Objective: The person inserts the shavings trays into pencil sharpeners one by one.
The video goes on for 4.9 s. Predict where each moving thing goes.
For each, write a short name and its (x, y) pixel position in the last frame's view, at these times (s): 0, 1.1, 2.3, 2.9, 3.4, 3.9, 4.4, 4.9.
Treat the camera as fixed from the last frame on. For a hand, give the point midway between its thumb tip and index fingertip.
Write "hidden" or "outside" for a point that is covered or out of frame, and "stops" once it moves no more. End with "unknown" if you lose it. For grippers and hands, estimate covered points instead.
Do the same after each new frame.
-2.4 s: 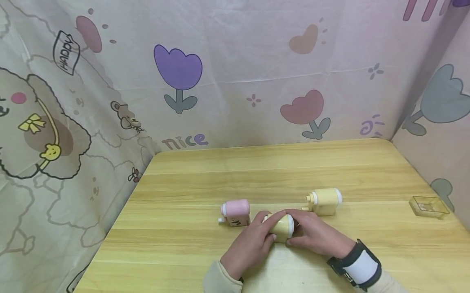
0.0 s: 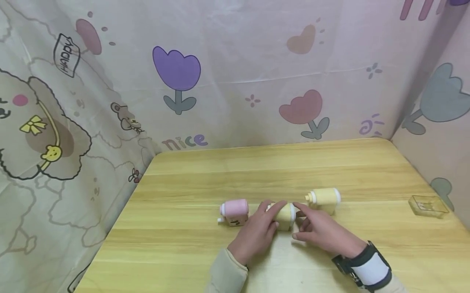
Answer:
clear shavings tray: (428, 206) (428, 206) (428, 206) (427, 204) (424, 204) (412, 205) (406, 204) (400, 204)
left hand: (279, 214) (276, 205) (285, 238) stops
right hand: (290, 222) (296, 239) (390, 190) (409, 206) (420, 212) (421, 210) (416, 211) (408, 206)

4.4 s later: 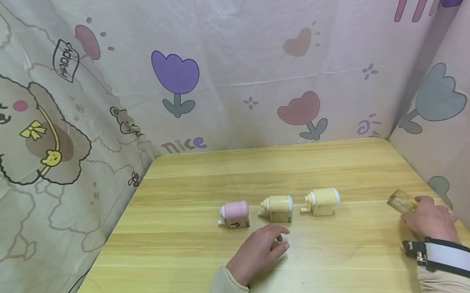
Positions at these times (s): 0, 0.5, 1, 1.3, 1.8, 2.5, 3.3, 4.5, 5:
clear shavings tray: (403, 203) (398, 202) (383, 205) (374, 207) (362, 216) (352, 225) (344, 232) (330, 239) (327, 240)
right hand: (414, 209) (406, 205) (388, 203) (378, 208) (367, 220) (358, 230) (352, 239) (336, 245) (334, 246)

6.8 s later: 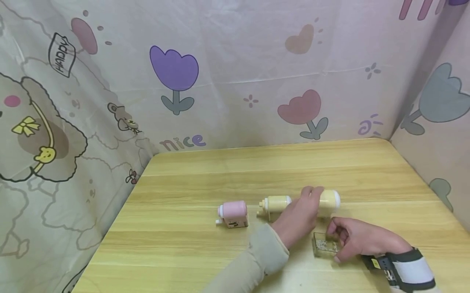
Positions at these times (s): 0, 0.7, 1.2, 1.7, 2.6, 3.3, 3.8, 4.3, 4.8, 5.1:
yellow pencil sharpener: (325, 202) (304, 235) (298, 242) (298, 238) stops
clear shavings tray: (326, 245) (326, 246) (326, 245) (325, 245) (318, 247) (319, 243) stops
left hand: (316, 201) (295, 233) (290, 239) (291, 237) stops
right hand: (332, 250) (331, 250) (331, 250) (331, 250) (322, 252) (321, 248) (319, 247) (318, 247) (313, 248) (312, 248)

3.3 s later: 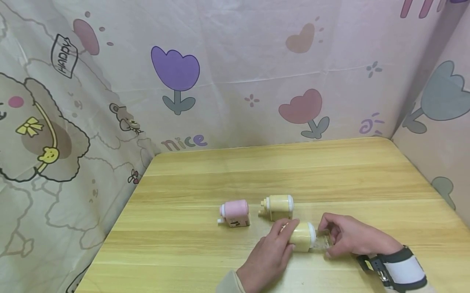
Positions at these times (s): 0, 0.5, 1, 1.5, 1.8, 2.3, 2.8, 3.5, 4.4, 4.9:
right hand: (323, 247) (321, 245) (319, 246) (315, 247) (314, 247) (312, 246) (311, 246) (308, 246) (304, 243) (303, 242)

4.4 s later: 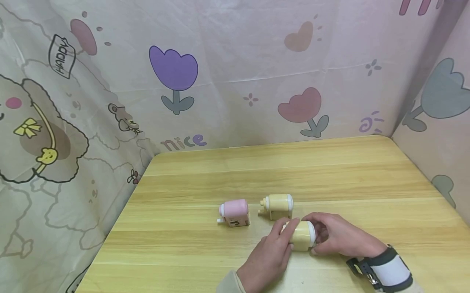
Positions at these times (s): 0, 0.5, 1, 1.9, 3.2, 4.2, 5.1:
yellow pencil sharpener: (300, 235) (299, 234) (299, 235) (299, 235) (311, 219) (318, 209) hidden
left hand: (294, 235) (292, 234) (293, 235) (292, 234) (302, 218) (311, 206) unknown
right hand: (304, 242) (303, 241) (300, 242) (313, 240) (314, 240) (328, 252) unknown

